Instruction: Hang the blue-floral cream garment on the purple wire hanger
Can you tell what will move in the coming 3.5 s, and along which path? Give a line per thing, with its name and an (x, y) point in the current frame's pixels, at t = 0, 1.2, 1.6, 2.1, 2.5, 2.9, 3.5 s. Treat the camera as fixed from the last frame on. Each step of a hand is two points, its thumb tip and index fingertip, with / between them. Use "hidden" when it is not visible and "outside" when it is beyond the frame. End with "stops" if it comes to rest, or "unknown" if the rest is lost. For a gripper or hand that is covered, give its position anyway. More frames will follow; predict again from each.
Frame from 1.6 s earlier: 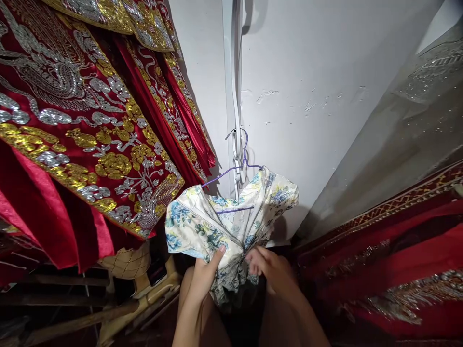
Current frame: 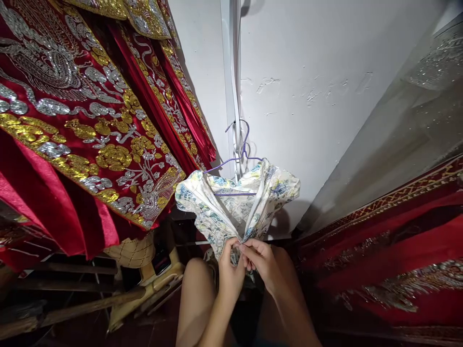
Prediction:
blue-floral cream garment: (236, 212) (236, 212) (236, 211) (260, 208) (260, 250) (254, 259) (227, 230)
left hand: (241, 251)/(240, 244) (222, 173)/(224, 173) (180, 188)/(179, 194) (225, 219)/(227, 218) (265, 231)/(264, 236) (244, 242)/(238, 258) (192, 213)/(194, 215)
right hand: (239, 246)/(243, 257) (242, 195)/(246, 202) (244, 217)/(249, 227) (268, 230)/(274, 243) unknown

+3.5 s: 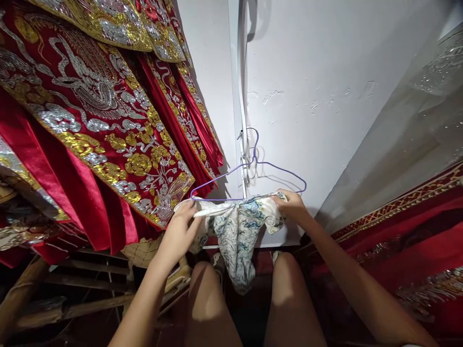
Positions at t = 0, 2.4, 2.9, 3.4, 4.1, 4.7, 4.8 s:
blue-floral cream garment: (236, 231) hidden hidden (233, 225) (253, 215) (241, 218) (243, 219)
purple wire hanger: (250, 178) hidden (240, 174) stops
right hand: (272, 196)/(275, 204) (307, 266)/(279, 262) unknown

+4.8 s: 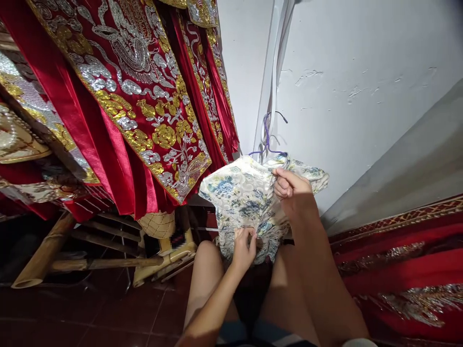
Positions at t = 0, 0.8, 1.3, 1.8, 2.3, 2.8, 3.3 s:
blue-floral cream garment: (257, 204) (254, 194) (273, 200) (290, 233) (267, 258) (267, 236) (250, 229)
left hand: (254, 235)/(256, 237) (202, 164)/(205, 165) (245, 202)/(244, 203) (295, 231)/(299, 233) (256, 240)/(244, 250) (244, 244)/(235, 238) (215, 209)/(216, 212)
right hand: (274, 171)/(273, 175) (266, 199)/(267, 206) (280, 231)/(285, 240) unknown

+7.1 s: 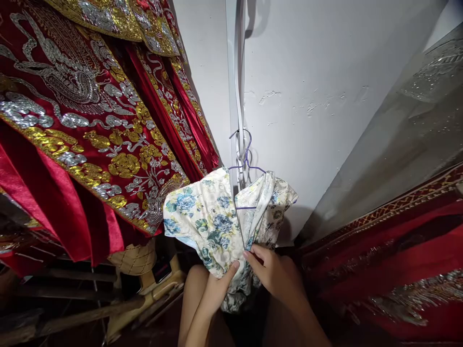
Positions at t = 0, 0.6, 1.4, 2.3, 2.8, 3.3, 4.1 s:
blue-floral cream garment: (228, 229) (230, 227) (245, 226) (237, 215) (265, 237) (263, 278) (231, 241)
right hand: (245, 254)/(258, 268) (262, 254)/(263, 265) (264, 179)/(269, 188) (257, 228)/(257, 238) (273, 244)/(270, 259) (261, 243)/(262, 256) (263, 199)/(270, 208)

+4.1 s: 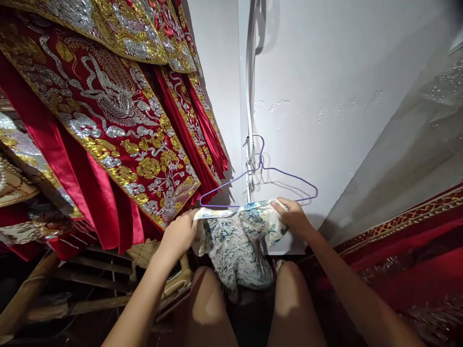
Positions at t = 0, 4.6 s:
blue-floral cream garment: (239, 241) (253, 217)
left hand: (198, 216)/(204, 214) (266, 262)/(265, 259)
right hand: (271, 202)/(278, 211) (271, 260)/(271, 267)

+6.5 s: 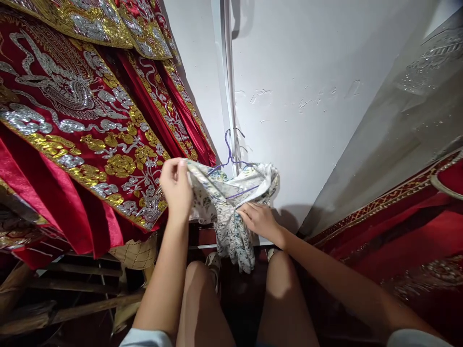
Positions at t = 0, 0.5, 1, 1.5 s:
blue-floral cream garment: (231, 207) (248, 219) (257, 248) (253, 295)
left hand: (185, 164)/(186, 166) (199, 216)/(199, 217) (265, 253)/(268, 261) (238, 252)/(238, 268)
right hand: (238, 210)/(240, 215) (246, 244)/(249, 256) unknown

